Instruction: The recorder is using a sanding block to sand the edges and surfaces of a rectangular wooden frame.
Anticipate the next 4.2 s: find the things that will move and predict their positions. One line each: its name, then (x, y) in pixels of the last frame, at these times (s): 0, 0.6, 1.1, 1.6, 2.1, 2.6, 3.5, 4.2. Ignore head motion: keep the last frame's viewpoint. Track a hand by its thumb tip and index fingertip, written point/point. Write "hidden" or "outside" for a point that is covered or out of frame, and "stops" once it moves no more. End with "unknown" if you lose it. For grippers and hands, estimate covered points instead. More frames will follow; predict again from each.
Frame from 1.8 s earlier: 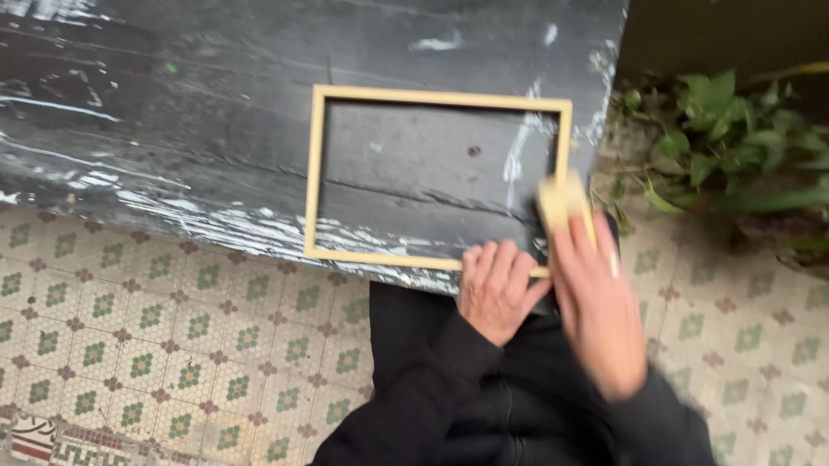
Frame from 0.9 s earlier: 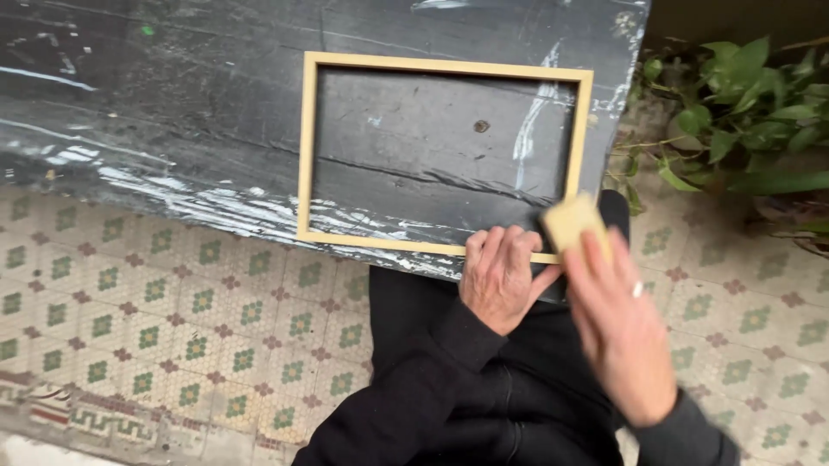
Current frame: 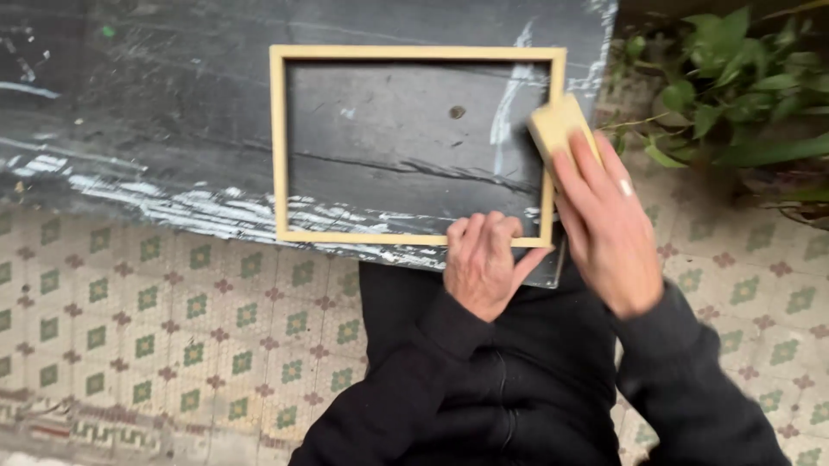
wooden sanding block: (574, 158) (566, 233) (574, 127) (568, 204) (569, 215) (570, 155) (675, 264) (675, 301)
left hand: (546, 245)/(516, 226) (540, 249)/(517, 227) (540, 248)/(518, 231) (542, 250)/(516, 231) (540, 251)/(519, 227) (542, 249)/(515, 231) (545, 192)/(556, 98) (500, 292)/(514, 234)
right hand: (568, 217)/(565, 166) (549, 257)/(549, 207) (547, 169)/(559, 114) (545, 233)/(553, 181) (551, 256)/(555, 206) (557, 202)/(561, 151) (665, 264)/(695, 225) (678, 296)/(714, 252)

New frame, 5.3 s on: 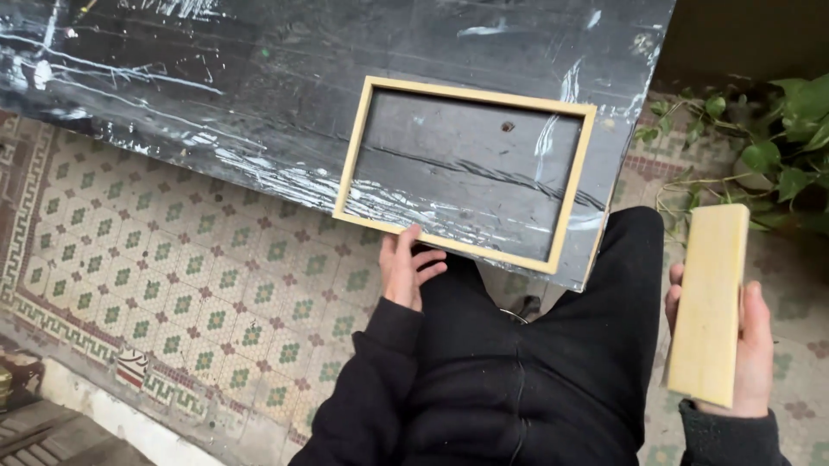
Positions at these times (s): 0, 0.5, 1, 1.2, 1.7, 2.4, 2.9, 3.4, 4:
rectangular wooden frame: (465, 173) (404, 131) (566, 110) (565, 116) (581, 120) (579, 126) (575, 128) (572, 129) (574, 134)
wooden sanding block: (709, 304) (674, 314) (513, 226) (502, 218) (511, 214) (496, 235) (492, 233) (491, 218) (501, 237)
left hand: (414, 229)/(416, 230) (363, 222)/(369, 207) (456, 220)/(431, 166) (456, 241)/(433, 197) (455, 231)/(443, 209) (460, 231)/(448, 209) stops
right hand: (757, 292)/(698, 268) (694, 309)/(686, 254) (502, 257)/(494, 218) (507, 261)/(492, 216) (517, 261)/(503, 218) (507, 287)/(489, 245) (499, 281)/(481, 240) (498, 274)/(481, 225) (511, 284)/(491, 243)

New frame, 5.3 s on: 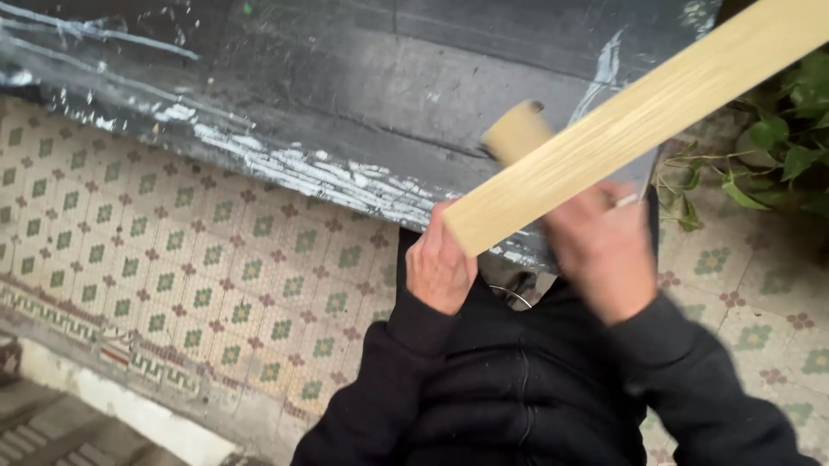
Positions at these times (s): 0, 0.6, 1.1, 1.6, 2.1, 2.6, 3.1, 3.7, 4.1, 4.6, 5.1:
rectangular wooden frame: (609, 132) (596, 136) (572, 133) (595, 132) (592, 133) (575, 129) (562, 130) (594, 146) (563, 126) (556, 145) (559, 136)
wooden sanding block: (551, 175) (567, 192) (607, 163) (652, 189) (610, 214) (609, 196) (624, 169) (621, 166) (624, 169) (627, 157) (630, 157)
left hand: (465, 237)/(463, 208) (469, 235)/(468, 221) (467, 239)/(461, 224) (465, 234)/(452, 211) (472, 229)/(464, 207) (474, 226)/(466, 213) (474, 227)/(463, 213) (496, 220)/(485, 192) (496, 212)/(481, 183) (480, 216)/(465, 184) (485, 215)/(472, 185)
right hand: (565, 230)/(545, 201) (568, 239)/(542, 205) (593, 204)/(578, 165) (629, 209)/(602, 173) (586, 253)/(567, 213) (583, 232)/(568, 190) (605, 212)/(586, 168) (601, 212)/(598, 163) (593, 206)/(586, 160) (603, 197)/(589, 146) (609, 203)/(592, 143)

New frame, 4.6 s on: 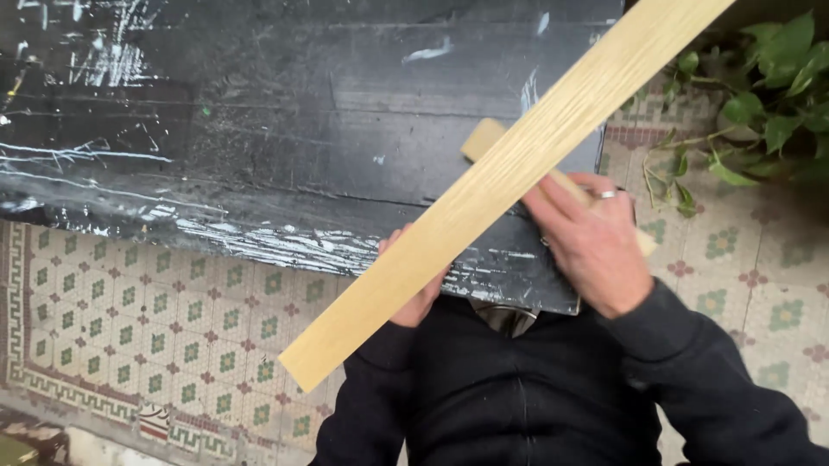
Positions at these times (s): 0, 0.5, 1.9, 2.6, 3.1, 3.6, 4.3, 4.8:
rectangular wooden frame: (499, 181) (499, 174) (476, 181) (477, 173) (486, 168) (488, 163) (390, 120) (355, 90)
wooden sanding block: (560, 186) (563, 186) (566, 223) (561, 212) (575, 198) (580, 218) (565, 193) (527, 213)
left hand: (443, 259)/(420, 233) (446, 259)/(426, 234) (447, 248)/(442, 230) (452, 254)/(446, 236) (454, 254)/(446, 236) (447, 250)/(437, 228) (415, 265)/(403, 237) (399, 241)/(394, 230)
right hand: (549, 226)/(521, 183) (556, 230)/(523, 180) (551, 259)/(527, 219) (555, 242)/(525, 204) (559, 229)/(541, 185) (565, 238)/(540, 199) (555, 233)/(541, 189) (529, 248)/(501, 214)

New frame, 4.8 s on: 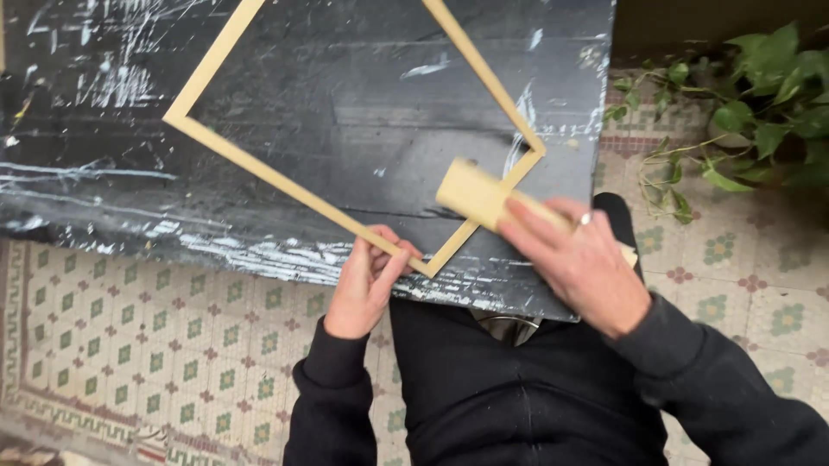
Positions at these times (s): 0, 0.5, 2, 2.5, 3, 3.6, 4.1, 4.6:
rectangular wooden frame: (360, 104) (362, 100) (387, 127) (416, 141) (420, 144) (408, 139) (399, 124) (360, 130)
wooden sanding block: (531, 220) (546, 187) (479, 252) (475, 241) (474, 246) (469, 258) (577, 212) (746, 292)
left hand: (405, 250)/(400, 239) (406, 253)/(401, 243) (412, 249)/(398, 234) (416, 247)/(401, 223) (415, 252)/(398, 225) (414, 249)/(398, 218) (414, 251)/(382, 206) (429, 264)/(394, 224)
right hand: (534, 255)/(505, 221) (547, 219)/(526, 194) (496, 298)/(470, 262) (495, 290)/(471, 254) (491, 289)/(473, 258) (485, 308)/(461, 276) (588, 271)/(566, 232) (748, 325)/(764, 270)

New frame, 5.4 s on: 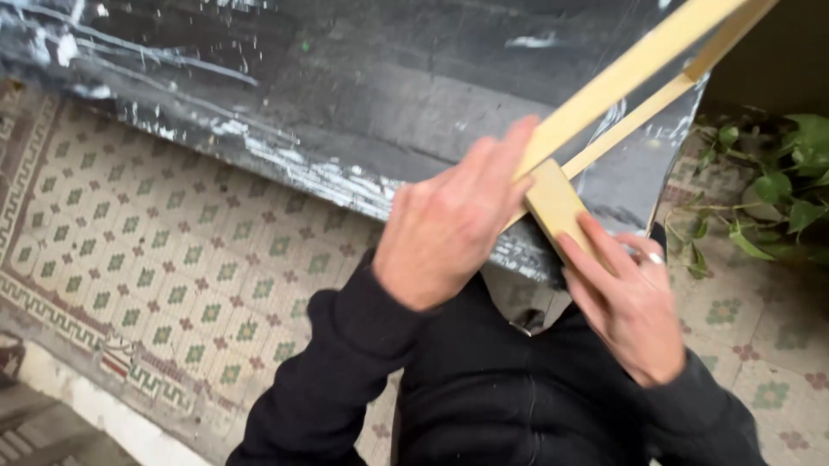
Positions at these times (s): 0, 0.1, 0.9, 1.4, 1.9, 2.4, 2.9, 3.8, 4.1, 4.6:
rectangular wooden frame: (622, 110) (627, 119) (588, 170) (596, 167) (600, 166) (612, 157) (609, 154) (626, 151) (627, 150) (616, 152)
wooden sanding block: (573, 223) (562, 230) (545, 237) (544, 252) (536, 254) (520, 245) (543, 230) (537, 240) (530, 233) (559, 213)
left hand: (522, 182)/(516, 118) (535, 189)/(528, 127) (480, 248)/(467, 223) stops
right hand: (573, 277)/(566, 235) (553, 271)/(543, 231) (549, 287)/(531, 245) (552, 296)/(532, 254) (547, 296)/(528, 253) (539, 298)/(518, 250) (542, 289)/(520, 240) (556, 276)/(535, 232) (552, 280)/(528, 235) (558, 272)/(536, 229)

